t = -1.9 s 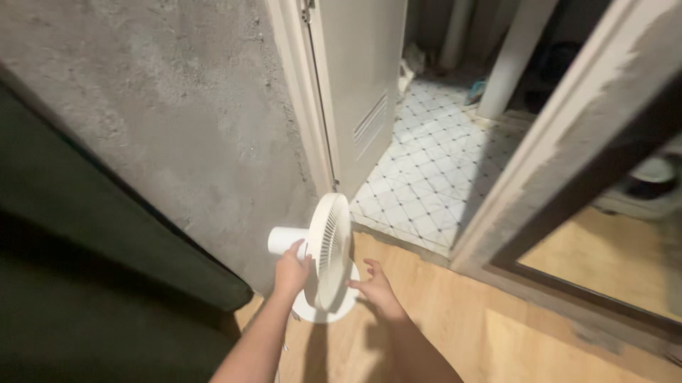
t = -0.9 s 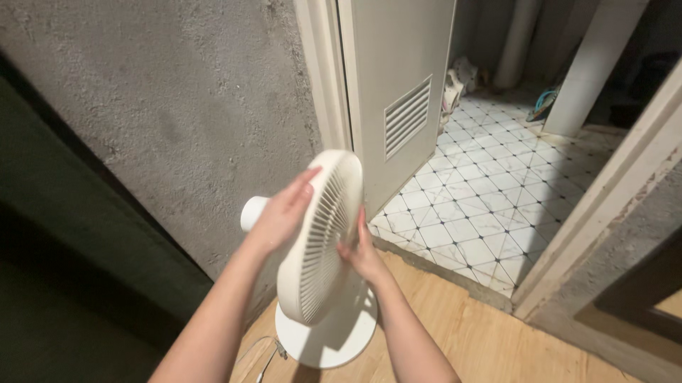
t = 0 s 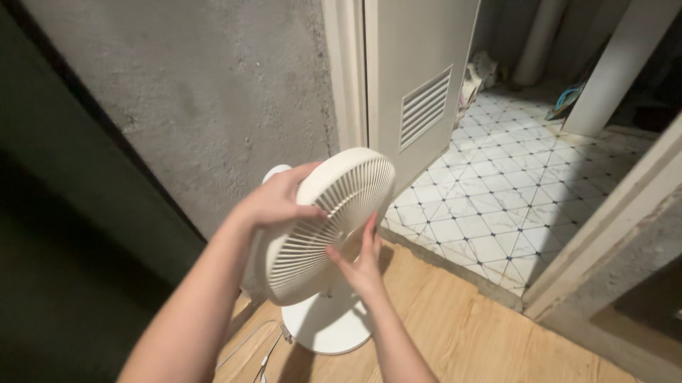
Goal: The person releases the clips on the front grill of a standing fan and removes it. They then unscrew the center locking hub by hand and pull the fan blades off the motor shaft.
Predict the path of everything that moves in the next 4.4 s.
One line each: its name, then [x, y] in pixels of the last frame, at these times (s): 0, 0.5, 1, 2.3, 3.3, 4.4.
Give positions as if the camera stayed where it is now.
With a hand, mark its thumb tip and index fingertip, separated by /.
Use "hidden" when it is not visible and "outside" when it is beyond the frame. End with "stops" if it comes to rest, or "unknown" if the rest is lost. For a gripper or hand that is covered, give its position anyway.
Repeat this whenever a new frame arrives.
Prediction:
white standing fan: [320, 245] [313, 257] [317, 253] [308, 267] [312, 271] [317, 273]
round white front fan grill: [332, 227] [321, 238] [325, 233] [321, 246] [327, 252] [328, 251]
left hand: [323, 213]/[329, 160] [277, 209]/[301, 168] [299, 212]/[300, 175] [309, 213]/[310, 194] [336, 237]/[321, 205] [329, 211]/[320, 198]
right hand: [326, 249]/[377, 210] [363, 272]/[363, 262] [332, 269]/[354, 250] [330, 226]/[344, 210] [337, 231]/[359, 221] [364, 285]/[358, 285]

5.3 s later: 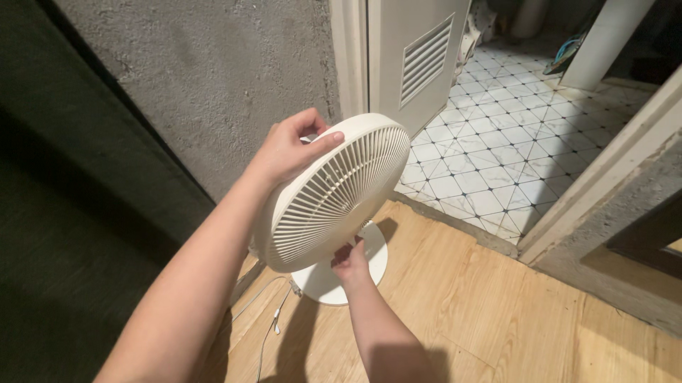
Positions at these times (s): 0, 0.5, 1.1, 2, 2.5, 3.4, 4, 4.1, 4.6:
white standing fan: [332, 213] [333, 211] [330, 207] [324, 195] [315, 186] [305, 185] [301, 198] [299, 202] [306, 199]
round white front fan grill: [341, 198] [341, 196] [340, 193] [333, 179] [320, 168] [302, 169] [302, 189] [302, 192] [301, 195]
left hand: [343, 139]/[327, 140] [343, 141]/[328, 139] [258, 203]/[257, 193] [253, 210]/[254, 220] [218, 187]/[235, 197] [196, 176]/[222, 188] [225, 144]/[196, 123] [287, 121]/[268, 88] [380, 148]/[357, 113]
right hand: [361, 235]/[348, 234] [356, 231]/[342, 234] [375, 209]/[373, 208] [386, 190]/[390, 190] [381, 196]/[361, 199] [368, 199]/[363, 193] [363, 206]/[379, 200] [366, 206]/[382, 197] [372, 205]/[392, 188]

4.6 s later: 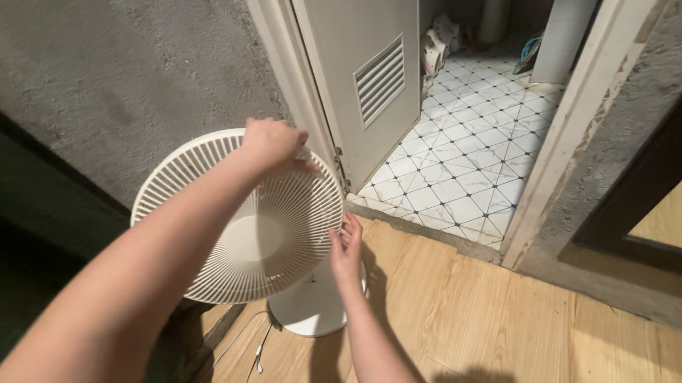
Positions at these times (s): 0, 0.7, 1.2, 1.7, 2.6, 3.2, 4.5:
white standing fan: [256, 234] [245, 220] [248, 231] [250, 240] [257, 239] [274, 221] [276, 214]
round white front fan grill: [250, 231] [218, 218] [236, 227] [247, 232] [263, 230] [279, 211] [281, 201]
left hand: [318, 178]/[298, 146] [270, 209]/[272, 160] [250, 168]/[247, 141] [200, 161]/[187, 147] [213, 148]/[205, 146] [251, 304]/[249, 295] [260, 285]/[262, 288]
right hand: [328, 233]/[348, 213] [292, 257]/[309, 236] [315, 234]/[326, 216] [333, 228]/[342, 225] [351, 232]/[342, 233] [307, 286]/[303, 282] [296, 280]/[293, 283]

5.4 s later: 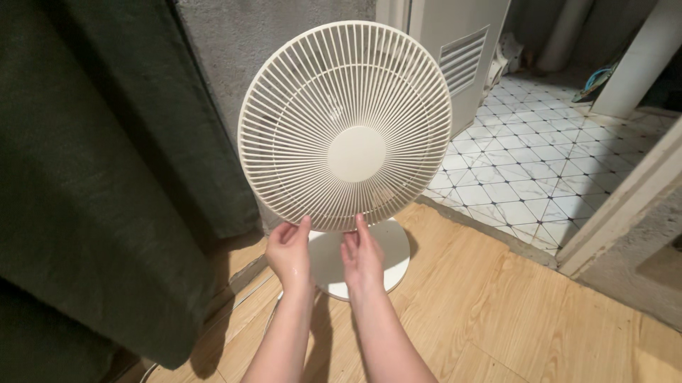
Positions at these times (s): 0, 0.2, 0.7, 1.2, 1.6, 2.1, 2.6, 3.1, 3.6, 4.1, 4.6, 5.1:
left hand: [306, 220]/[296, 222] [298, 221]/[294, 226] [309, 228]/[309, 233] [312, 231]/[312, 233] [311, 228]/[307, 234] [312, 229]/[311, 232] [299, 222]/[302, 234] [263, 187]/[249, 183] [264, 161]/[241, 161] [249, 156]/[239, 163] [248, 158]/[251, 165] [241, 158]/[244, 165]
right hand: [360, 218]/[355, 220] [373, 224]/[361, 227] [368, 228]/[355, 230] [340, 239]/[338, 236] [349, 226]/[343, 236] [350, 228]/[344, 235] [363, 224]/[343, 238] [363, 216]/[375, 219] [397, 194]/[403, 194] [398, 195]/[403, 195] [400, 197]/[406, 199] [401, 202]/[403, 199]

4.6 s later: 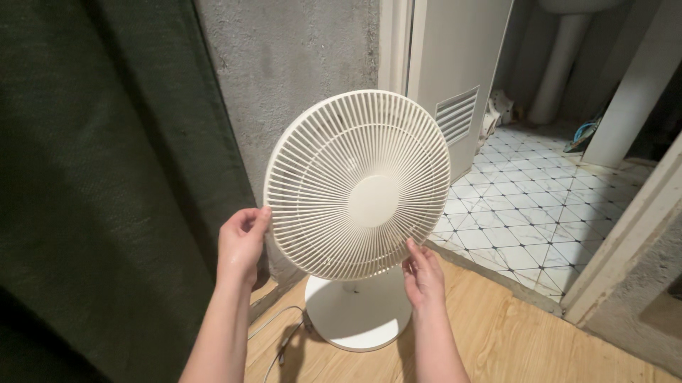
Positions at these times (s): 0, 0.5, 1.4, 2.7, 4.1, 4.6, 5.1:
round white front fan grill: [369, 196] [366, 198] [372, 205] [363, 213] [372, 206] stops
left hand: [268, 209]/[270, 215] [261, 209]/[263, 214] [285, 155]/[276, 142] [338, 138]/[331, 116] [344, 291]/[347, 287] [319, 282]/[355, 277] [316, 291]/[350, 285]
right hand: [412, 244]/[417, 246] [414, 249]/[415, 246] [459, 204]/[451, 195] [373, 149]/[398, 113] [378, 288]/[374, 279] [384, 290]/[376, 285] [382, 297]/[377, 280]

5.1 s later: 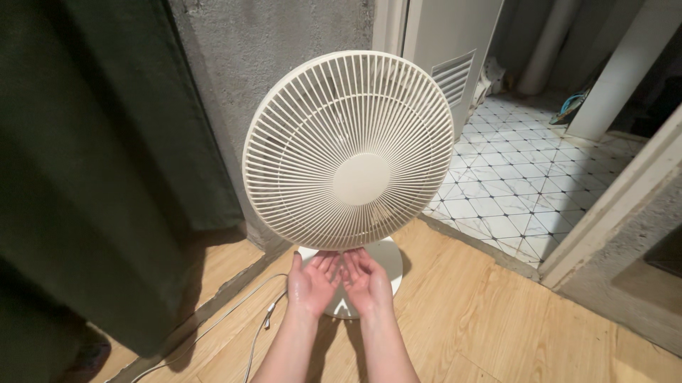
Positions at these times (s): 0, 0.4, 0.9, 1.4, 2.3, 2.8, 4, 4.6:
round white front fan grill: [358, 171] [368, 169] [363, 166] [362, 163] [359, 168] [364, 181] [476, 285] [452, 316]
left hand: [295, 254]/[330, 248] [327, 255]/[338, 250] [331, 247]/[334, 247] [328, 246]/[333, 244] [326, 251]/[321, 246] [325, 259]/[307, 242] [401, 305]/[398, 288] [383, 298]/[385, 288]
right hand: [361, 260]/[357, 245] [375, 254]/[371, 243] [365, 252]/[365, 245] [369, 243]/[364, 245] [368, 246]/[355, 244] [374, 256]/[370, 246] [484, 322]/[497, 313] [425, 361]/[424, 344]

